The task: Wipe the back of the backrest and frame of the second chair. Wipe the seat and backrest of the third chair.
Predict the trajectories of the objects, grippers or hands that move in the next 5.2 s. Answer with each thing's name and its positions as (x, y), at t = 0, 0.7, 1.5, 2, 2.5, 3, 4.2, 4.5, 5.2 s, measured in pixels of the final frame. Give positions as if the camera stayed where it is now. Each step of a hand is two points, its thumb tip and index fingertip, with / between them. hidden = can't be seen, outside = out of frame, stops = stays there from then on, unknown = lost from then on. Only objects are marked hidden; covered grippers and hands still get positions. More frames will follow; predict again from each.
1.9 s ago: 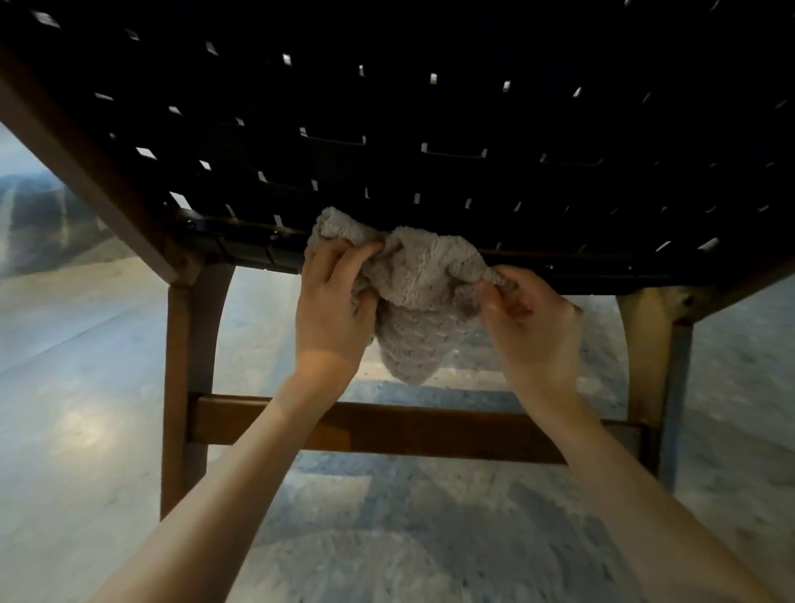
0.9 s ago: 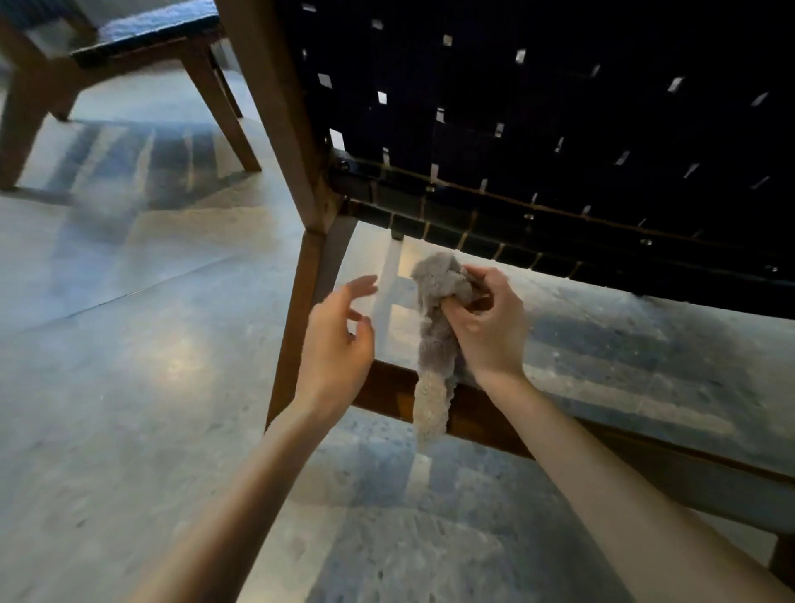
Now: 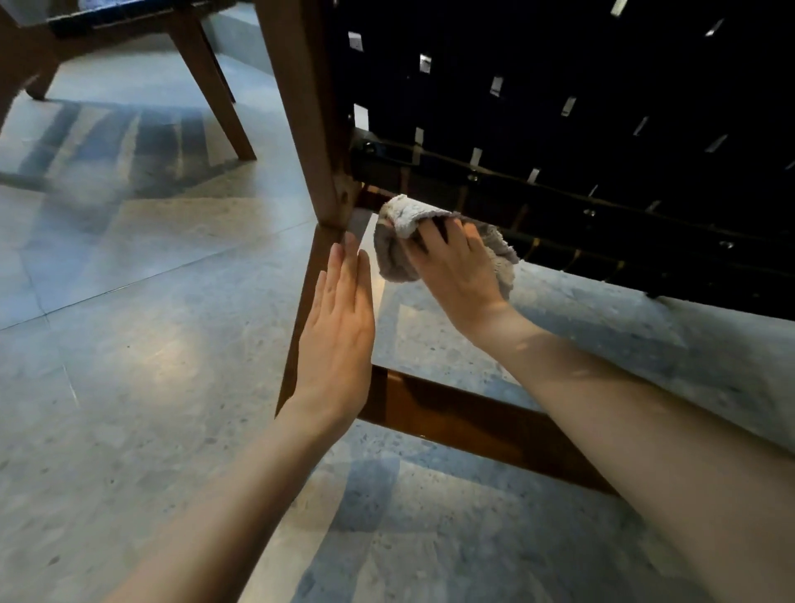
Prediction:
grey cleaning cloth: (429, 230) (625, 297) outside outside outside hidden hidden hidden outside
left hand: (338, 318)/(356, 243) (568, 391)/(554, 357) (731, 466)/(698, 446) (704, 454)/(704, 441) outside/(784, 377) unknown
right hand: (430, 269)/(410, 236) (653, 316)/(588, 254) outside outside outside/(777, 373) unknown

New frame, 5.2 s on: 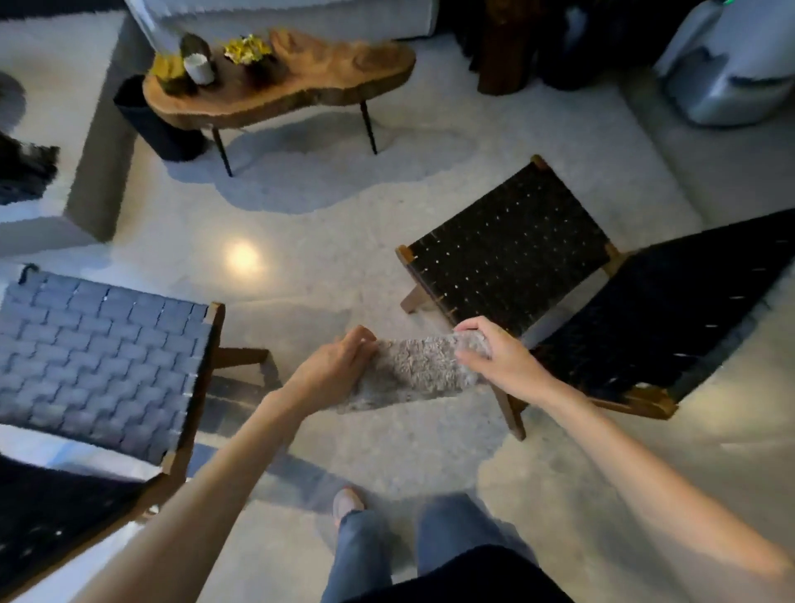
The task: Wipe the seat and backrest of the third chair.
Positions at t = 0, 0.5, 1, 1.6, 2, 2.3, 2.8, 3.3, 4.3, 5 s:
grey cleaning cloth: (416, 368) (450, 307) (487, 226) (459, 273) (456, 281) (460, 280) (465, 314) (497, 382) (611, 400) (515, 379)
left hand: (371, 344)/(368, 342) (407, 299)/(429, 270) (462, 197)/(473, 193) (437, 246)/(443, 239) (454, 259)/(460, 251) (445, 290)/(461, 278) (458, 318)/(466, 322) (487, 353)/(507, 354) (531, 371)/(553, 371) (470, 351)/(491, 348)
right hand: (452, 352)/(453, 329) (480, 323)/(475, 306) (533, 232)/(529, 227) (485, 293)/(482, 289) (468, 292)/(479, 281) (460, 307)/(465, 285) (476, 319)/(471, 309) (507, 395)/(507, 387) (584, 387)/(607, 380) (501, 375)/(501, 375)

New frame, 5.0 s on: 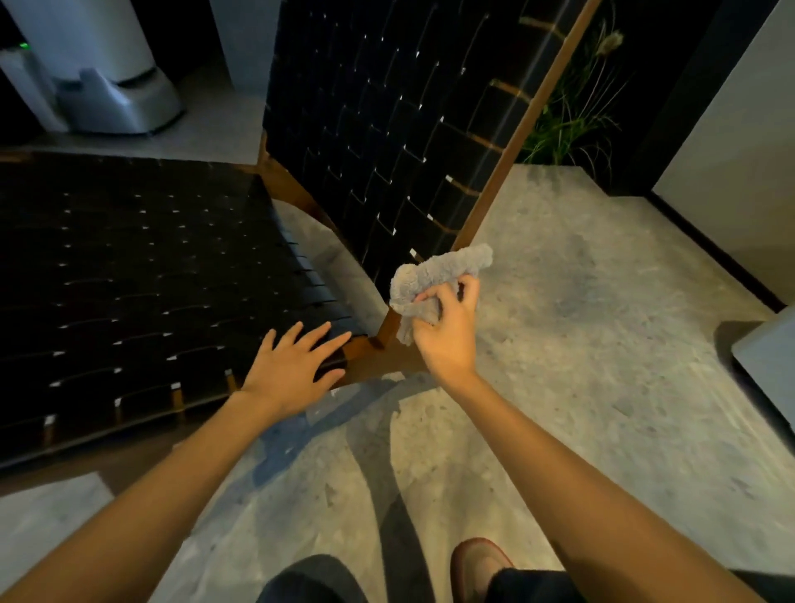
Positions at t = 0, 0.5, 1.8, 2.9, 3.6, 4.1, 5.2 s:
grey cleaning cloth: (432, 280) (461, 238) (368, 336) (504, 1) (384, 222) outside (373, 134)
left hand: (345, 366)/(350, 325) (346, 365)/(351, 324) (314, 372)/(313, 331) (327, 300)/(323, 278) (324, 316)/(315, 298) (326, 311)/(313, 287) (311, 297)/(297, 277)
right hand: (415, 310)/(417, 304) (407, 268)/(441, 213) (365, 362)/(338, 316) (444, 72)/(461, 37) (372, 273)/(360, 242) outside (373, 169)/(352, 150)

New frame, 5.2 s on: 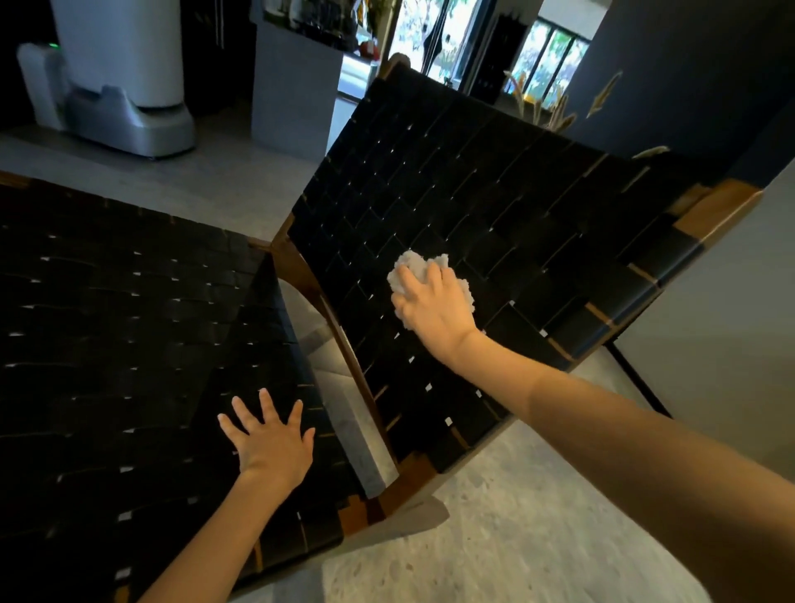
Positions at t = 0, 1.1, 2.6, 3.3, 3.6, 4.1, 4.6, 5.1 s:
grey cleaning cloth: (426, 280) (392, 354) outside (431, 507) (453, 487) (681, 271) (564, 387) (422, 512)
left hand: (308, 425)/(294, 393) (305, 427)/(296, 394) outside (410, 494)/(409, 467) (459, 493)/(445, 466) (709, 267)/(697, 239) (558, 378)/(565, 367) (414, 525)/(419, 521)
right hand: (417, 313)/(399, 287) (353, 376)/(333, 362) (495, 589)/outside (455, 494)/(465, 465) (460, 480)/(488, 458) (690, 255)/(717, 255) (569, 367)/(601, 378) (427, 498)/(443, 491)

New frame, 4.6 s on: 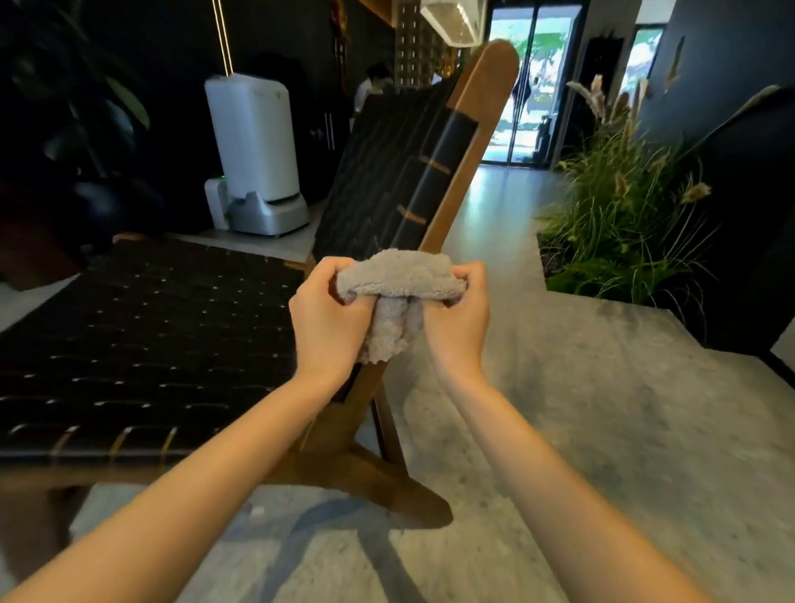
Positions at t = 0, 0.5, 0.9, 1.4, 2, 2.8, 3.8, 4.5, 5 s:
grey cleaning cloth: (395, 292) (328, 450) (357, 472) (345, 474) (427, 516) (324, 415) (158, 428) outside outside
left hand: (375, 279)/(370, 263) (311, 456)/(305, 446) (337, 501)/(326, 498) (345, 479)/(325, 470) (421, 521)/(411, 511) (282, 470)/(272, 470) (137, 474)/(91, 491) outside outside
right hand: (422, 281)/(442, 283) (350, 447)/(363, 440) (381, 455)/(374, 432) (354, 463)/(355, 430) (431, 514)/(431, 487) (296, 460)/(292, 427) (145, 460)/(113, 422) outside outside

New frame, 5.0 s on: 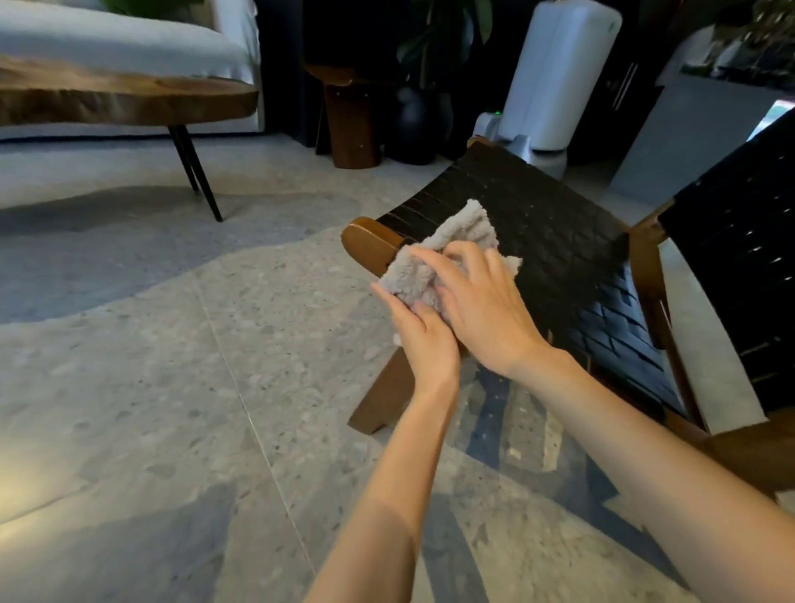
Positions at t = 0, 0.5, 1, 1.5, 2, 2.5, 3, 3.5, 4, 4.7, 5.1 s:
grey cleaning cloth: (441, 261) (573, 370) (614, 392) (426, 259) (389, 243) (427, 348) (437, 344) (414, 373) (370, 415) (416, 367) (433, 344)
left hand: (418, 293)/(371, 275) (546, 380)/(505, 374) (576, 396)/(556, 398) (394, 257)/(374, 258) (353, 227)/(352, 206) (389, 326)/(398, 304) (425, 327)/(423, 328) (396, 365)/(405, 354) (361, 414)/(368, 399) (399, 363)/(403, 348) (423, 337)/(430, 328)
right hand: (436, 287)/(418, 243) (585, 386)/(577, 340) (631, 416)/(618, 378) (437, 264)/(430, 225) (388, 248)/(386, 226) (426, 363)/(438, 347) (444, 341)/(443, 356) (415, 375)/(417, 385) (373, 421)/(389, 407) (418, 372)/(422, 373) (443, 351)/(441, 355)

